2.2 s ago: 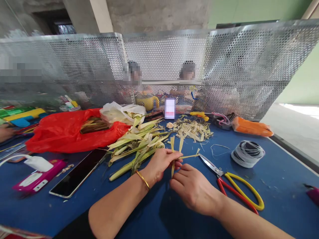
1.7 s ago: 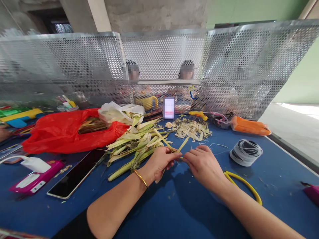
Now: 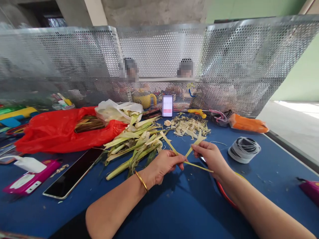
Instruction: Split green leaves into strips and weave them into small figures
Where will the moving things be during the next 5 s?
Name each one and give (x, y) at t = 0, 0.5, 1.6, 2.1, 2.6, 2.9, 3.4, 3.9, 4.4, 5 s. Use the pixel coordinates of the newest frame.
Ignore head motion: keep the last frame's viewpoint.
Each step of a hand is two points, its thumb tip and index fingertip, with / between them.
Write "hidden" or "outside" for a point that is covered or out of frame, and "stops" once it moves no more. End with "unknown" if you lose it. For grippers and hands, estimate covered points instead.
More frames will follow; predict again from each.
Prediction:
woven green leaf strips: (183, 160) (186, 168) (179, 152) (178, 149) (177, 150) (176, 150) (179, 151) (179, 155) (184, 163) (187, 168)
left hand: (188, 157)/(188, 163) (195, 171)/(193, 181) (185, 151)/(184, 149) (182, 149)/(181, 148) (183, 149)/(180, 154) (181, 147)/(181, 152) (183, 148)/(184, 154) (183, 148)/(182, 159) (190, 160)/(189, 168) (193, 167)/(193, 177)
right hand: (189, 144)/(195, 153) (182, 157)/(185, 163) (178, 162)/(184, 172) (185, 151)/(185, 152) (187, 154)/(193, 165) (187, 156)/(194, 167) (183, 158)/(189, 168) (185, 148)/(184, 153) (195, 140)/(199, 133) (185, 151)/(189, 159)

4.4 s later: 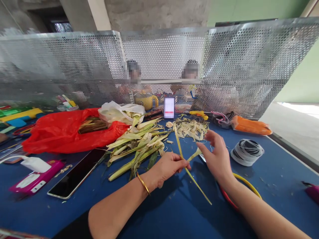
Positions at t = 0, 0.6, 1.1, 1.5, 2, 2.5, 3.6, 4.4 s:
woven green leaf strips: (185, 165) (189, 170) (181, 155) (186, 161) (181, 152) stops
left hand: (192, 162)/(191, 170) (195, 169)/(195, 179) (186, 152)/(188, 157) (191, 160)/(190, 165) (182, 149)/(186, 150) (184, 151)/(189, 152) (183, 149)/(184, 153) (185, 148)/(188, 156)
right hand: (197, 142)/(200, 134) (187, 153)/(191, 161) (196, 141)/(195, 148) (190, 146)/(193, 156) (182, 155)/(180, 157) (183, 157)/(183, 159) (183, 156)/(181, 157) (191, 144)/(188, 150)

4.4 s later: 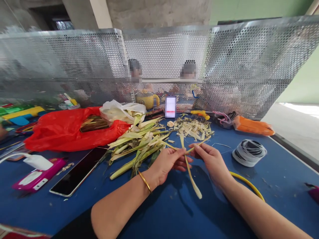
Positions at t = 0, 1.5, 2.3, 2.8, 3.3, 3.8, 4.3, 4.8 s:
woven green leaf strips: (184, 153) (181, 151) (185, 159) (186, 158) (184, 157) (190, 170) (184, 155) (183, 154)
left hand: (187, 148)/(189, 156) (184, 151)/(183, 155) (191, 155)/(189, 164) (191, 154)/(186, 165) (186, 147)/(190, 162) (194, 167)/(190, 180) (184, 154)/(186, 159) (188, 152)/(189, 154)
right hand: (193, 144)/(190, 150) (186, 154)/(184, 160) (189, 150)/(192, 156) (190, 149)/(194, 155) (202, 137)/(206, 152) (191, 149)/(191, 154) (189, 160)/(188, 165) (187, 162)/(185, 164)

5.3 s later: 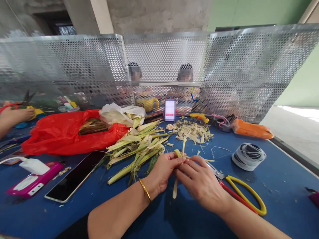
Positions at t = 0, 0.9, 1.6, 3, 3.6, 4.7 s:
woven green leaf strips: (181, 156) (177, 153) (184, 158) (179, 152) (182, 156) (185, 169)
left hand: (191, 159)/(187, 157) (182, 154)/(181, 151) (190, 162)/(187, 160) (182, 153)/(180, 152) (184, 160)/(180, 158) (187, 173)/(186, 176)
right hand: (179, 175)/(176, 177) (187, 157)/(188, 160) (192, 154)/(191, 159) (188, 153)/(184, 157) (189, 154)/(190, 161) (187, 162)/(191, 168)

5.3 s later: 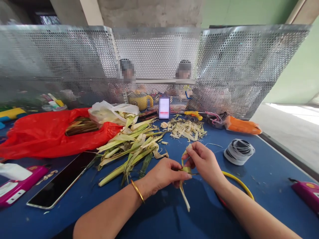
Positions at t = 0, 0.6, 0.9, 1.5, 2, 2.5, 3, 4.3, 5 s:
woven green leaf strips: (184, 171) (178, 160) (175, 154) (174, 153) (172, 152) (171, 150) (181, 164) (177, 152) (176, 154)
left hand: (192, 176)/(184, 181) (186, 162)/(179, 169) (183, 156)/(177, 161) (182, 156)/(178, 157) (176, 146)/(175, 149) (176, 148)/(173, 149) (187, 164)/(185, 167) (178, 150)/(180, 154) (179, 154)/(178, 149)
right hand: (185, 146)/(188, 153) (184, 150)/(188, 159) (186, 152)/(182, 146) (174, 170)/(174, 176) (181, 156)/(180, 151) (184, 150)/(185, 165) (182, 149)/(183, 158) (184, 155)/(185, 161) (173, 167)/(176, 180)

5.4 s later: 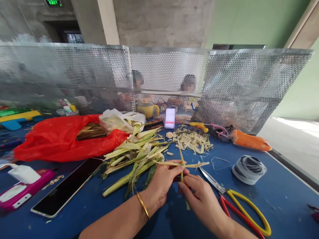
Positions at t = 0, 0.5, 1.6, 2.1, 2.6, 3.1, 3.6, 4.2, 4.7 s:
woven green leaf strips: (182, 165) (181, 167) (186, 171) (181, 166) (182, 169) (185, 181) (190, 192) (179, 164) (181, 166)
left hand: (187, 166)/(186, 163) (185, 165)/(186, 166) (188, 168)/(192, 168) (187, 166)/(186, 168) (185, 170)/(186, 168) (193, 184)/(187, 192) (193, 197)/(191, 207) (185, 162)/(183, 165) (184, 163)/(186, 168)
right hand: (180, 181)/(183, 196) (184, 171)/(179, 175) (193, 171)/(186, 172) (191, 170)/(189, 176) (198, 162)/(191, 167) (188, 166)/(194, 179) (184, 175)/(189, 186) (190, 170)/(192, 180) (192, 164)/(191, 169)

